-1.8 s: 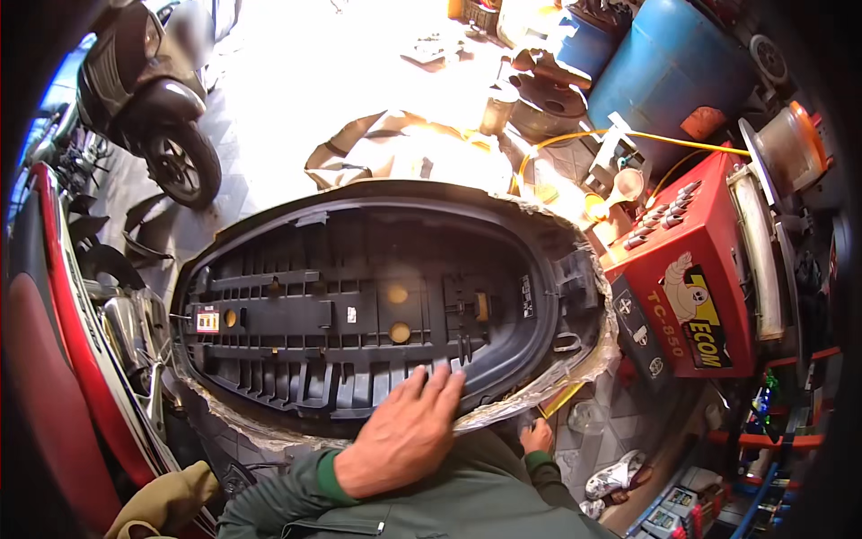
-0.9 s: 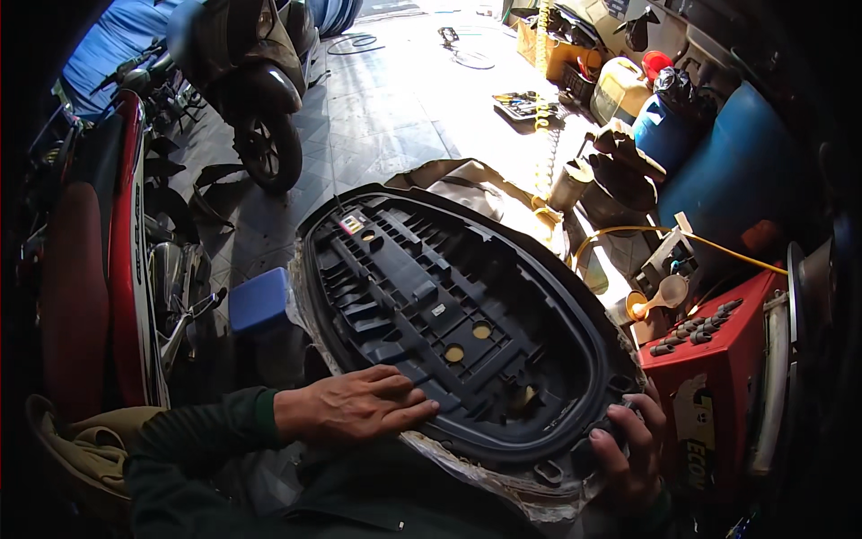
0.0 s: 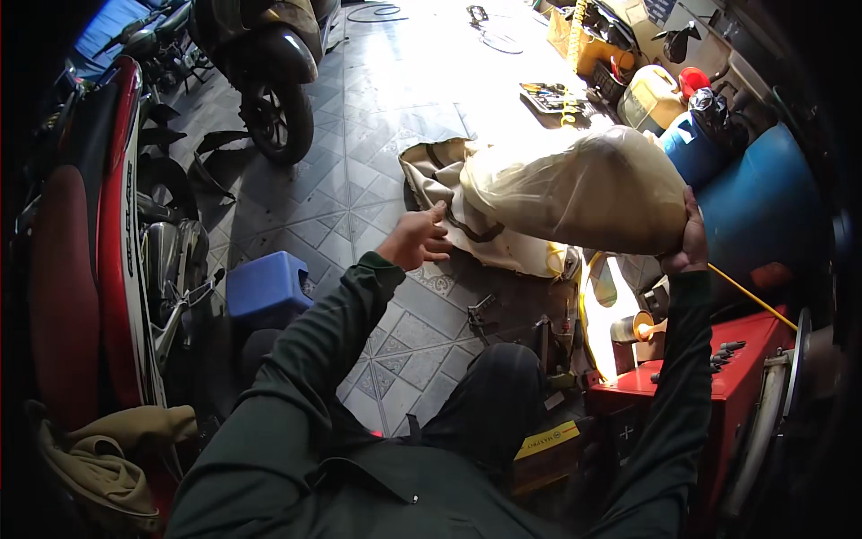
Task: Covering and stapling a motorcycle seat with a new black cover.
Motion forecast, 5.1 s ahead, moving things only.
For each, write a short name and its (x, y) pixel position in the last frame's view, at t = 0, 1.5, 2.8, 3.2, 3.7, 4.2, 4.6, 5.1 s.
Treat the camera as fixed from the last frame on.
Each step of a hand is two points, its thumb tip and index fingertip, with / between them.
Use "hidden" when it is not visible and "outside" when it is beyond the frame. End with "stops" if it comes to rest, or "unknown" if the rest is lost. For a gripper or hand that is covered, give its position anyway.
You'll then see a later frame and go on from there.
motorcycle seat with plastic-wrapped foam: (579, 191) (544, 208) (490, 289) (445, 320) (454, 328) (412, 313) (454, 351) (454, 348)
green pneumatic staple gun: hidden hidden hidden hidden (560, 362) (560, 362) (560, 362) (549, 347)
old seat cover with pale lining: (458, 209) (437, 229) hidden hidden (503, 240) stops
left hand: (446, 200)/(443, 218) (503, 249)/(500, 256) (331, 319)/(365, 288) (293, 363)/(330, 338) (354, 314)/(378, 314) (339, 329)/(339, 308) (460, 416)/(478, 393) (297, 414)/(297, 391)
right hand: (683, 185)/(660, 179) (653, 241)/(630, 228) (534, 469)/(578, 434) (584, 428)/(592, 387) (538, 417)/(532, 397) (528, 438)/(536, 423) (528, 445)/(536, 442) (549, 360)/(566, 360)

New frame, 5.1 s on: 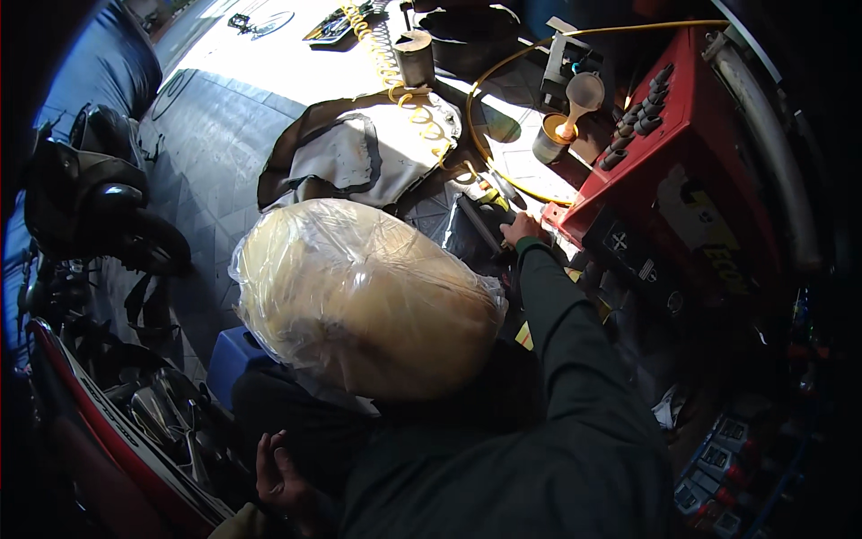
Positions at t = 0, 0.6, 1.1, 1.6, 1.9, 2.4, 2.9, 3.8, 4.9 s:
green pneumatic staple gun: (488, 218) (507, 205) (366, 261) (176, 354) (186, 369) (208, 359) (212, 355) (234, 361) hidden
yellow coiled air hose: (411, 105) (403, 95) (272, 122) (261, 169) (259, 149) (267, 139) (279, 137) (280, 167) hidden
left hand: (281, 454)/(267, 436) (349, 352)/(347, 314) (507, 327)/(520, 261) (227, 324)/(229, 288) (252, 356)/(253, 329) (270, 342)/(272, 317) (282, 332)/(282, 311) (246, 361)/(254, 358) unknown
right hand: (503, 228)/(519, 216) (531, 216)/(534, 190) (527, 252)/(409, 253) (290, 323)/(297, 251) (228, 350)/(184, 297) (242, 323)/(218, 294) (238, 327)/(220, 299) (466, 299)/(457, 270) (604, 371)/(600, 360)

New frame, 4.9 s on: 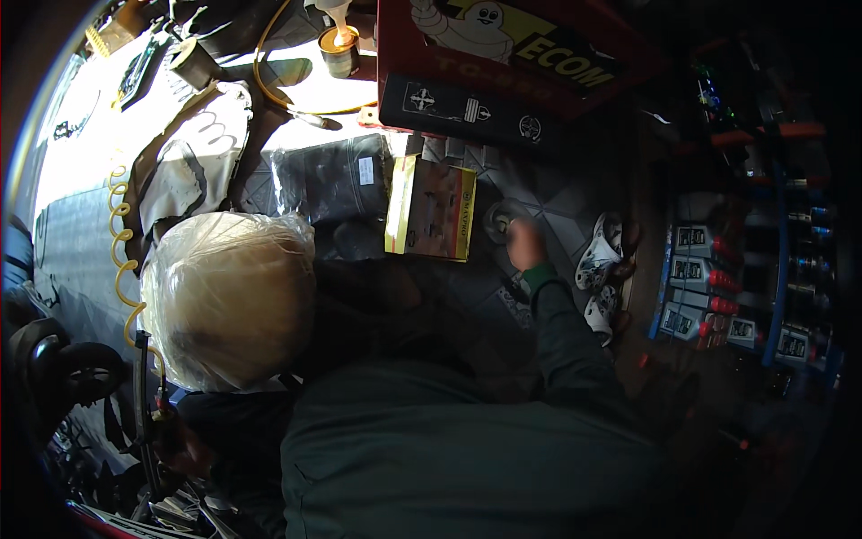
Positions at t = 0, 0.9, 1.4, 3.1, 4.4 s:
green pneumatic staple gun: hidden (160, 421) (175, 425) (178, 423) (182, 436)
yellow coiled air hose: hidden (122, 247) (107, 276) (111, 257) (81, 343)
small strip of staples: hidden hidden hidden (429, 226) (159, 436)
right hand: (512, 237)/(502, 229) (503, 225)/(504, 216) (507, 217)/(511, 214) (437, 245)/(435, 220) (173, 430)/(157, 436)

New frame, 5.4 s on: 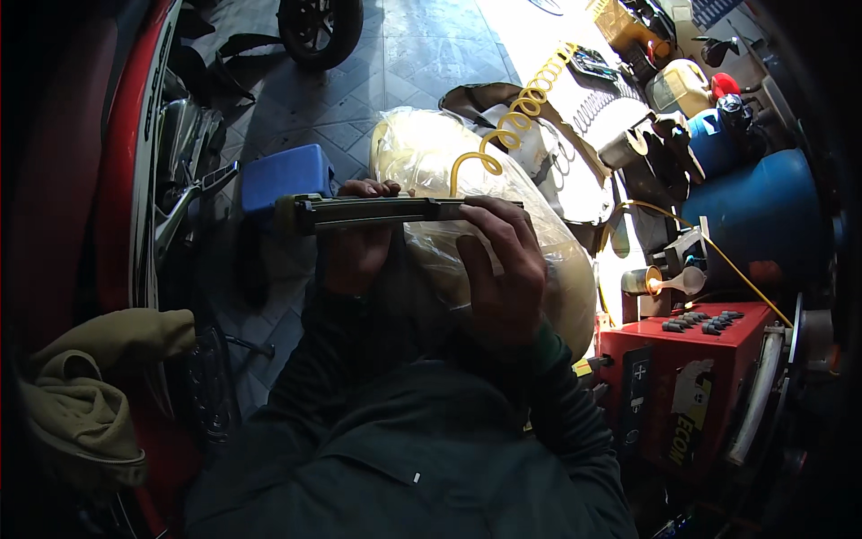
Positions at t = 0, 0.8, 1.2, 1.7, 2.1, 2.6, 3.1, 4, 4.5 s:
green pneumatic staple gun: (370, 213) (434, 211) (377, 200) (370, 212) (364, 210) (366, 214) (352, 187) (335, 126) (341, 136)
yellow coiled air hose: (525, 110) (559, 118) (527, 118) (520, 109) (511, 108) (519, 107) (510, 112) (513, 108) (517, 120)
small strip of staples: (451, 208) (543, 266) (584, 259) hidden hidden hidden hidden hidden hidden
left hand: (362, 196)/(370, 195) (477, 189)/(479, 191) (380, 200)/(394, 195) (390, 213)/(391, 197) (384, 206)/(388, 197) (383, 208)/(384, 199) (320, 186)/(338, 174) (334, 133)/(339, 127) (343, 138)/(337, 122)
right hand: (468, 240)/(463, 218) (567, 257)/(554, 241) (605, 263)/(589, 254) (435, 223)/(416, 193) (423, 226)/(410, 198) (425, 236)/(419, 191) (624, 358)/(634, 348) (516, 430)/(524, 428) (513, 422)/(518, 424)

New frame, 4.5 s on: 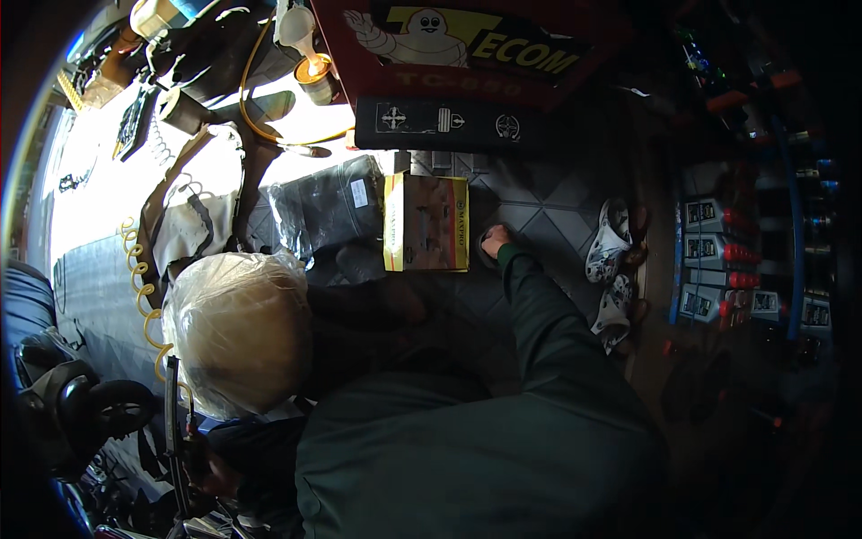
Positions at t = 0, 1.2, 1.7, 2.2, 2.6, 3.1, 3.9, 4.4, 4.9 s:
green pneumatic staple gun: (179, 445) (187, 442) (186, 453) (190, 446) (198, 440) (209, 455) (203, 435) (209, 461) (195, 446)
yellow coiled air hose: (141, 286) (136, 270) (133, 282) (138, 290) (140, 291) (113, 378) (98, 393) (119, 404) (137, 309)
small strip of staples: hidden hidden hidden hidden (520, 238) (167, 448) hidden hidden hidden
left hand: (179, 447)/(172, 446) (206, 442)/(195, 451) (204, 451)/(195, 462) (210, 441)/(198, 448) (204, 455)/(197, 438) (202, 459)/(201, 455) (214, 420)/(200, 424) (201, 457)/(197, 452) (193, 457)/(196, 451)
right hand: (480, 242)/(486, 235) (490, 235)/(494, 230) (481, 239)/(486, 237) (511, 240)/(513, 240) (517, 230)/(519, 232) (170, 438)/(150, 449) (193, 484)/(190, 495) (142, 376)/(133, 385) (521, 220)/(523, 210)

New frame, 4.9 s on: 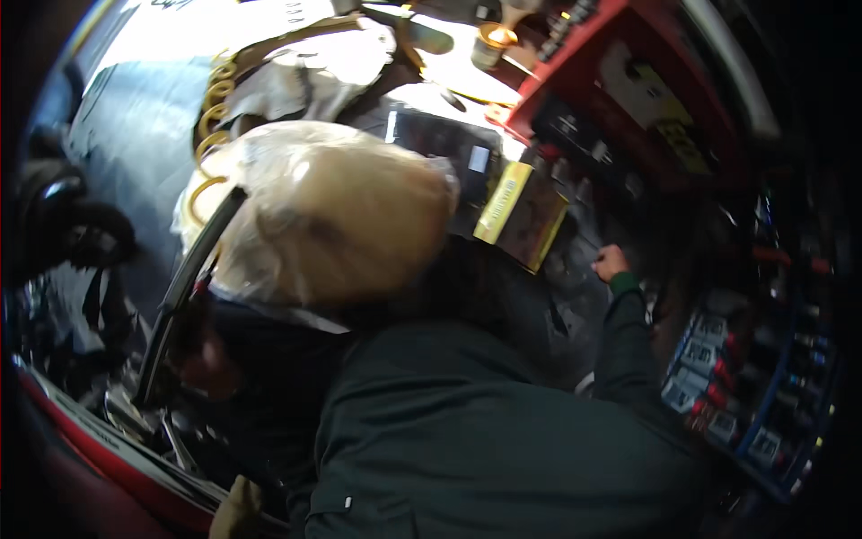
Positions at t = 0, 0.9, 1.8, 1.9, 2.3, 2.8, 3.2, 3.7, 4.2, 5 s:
green pneumatic staple gun: (182, 303) (152, 306) (177, 306) (181, 317) (196, 325) (196, 302) (193, 313) (194, 338) (153, 301) (158, 297)
yellow coiled air hose: (215, 119) (212, 107) (222, 107) (214, 118) (147, 189) (107, 202) (106, 219) (153, 179) (203, 109) (214, 105)
small strip of staples: hidden hidden (577, 262) (566, 238) (189, 366) hidden hidden hidden hidden hidden
left hand: (174, 316)/(178, 311) (149, 332)/(158, 303) (182, 317)/(181, 307) (180, 332)/(180, 316) (193, 323)/(191, 316) (205, 288)/(199, 271) (211, 297)/(200, 291) (189, 321)/(180, 320) (165, 331)/(149, 320) (164, 314)/(143, 317)
right hand: (590, 266)/(594, 259) (549, 278)/(546, 275) (578, 261)/(576, 256) (570, 239)/(568, 231) (196, 346)/(178, 370) (175, 338)/(161, 356) (168, 341)/(151, 352) (568, 123)/(562, 113) (589, 283)/(590, 278) (550, 274)/(550, 273)

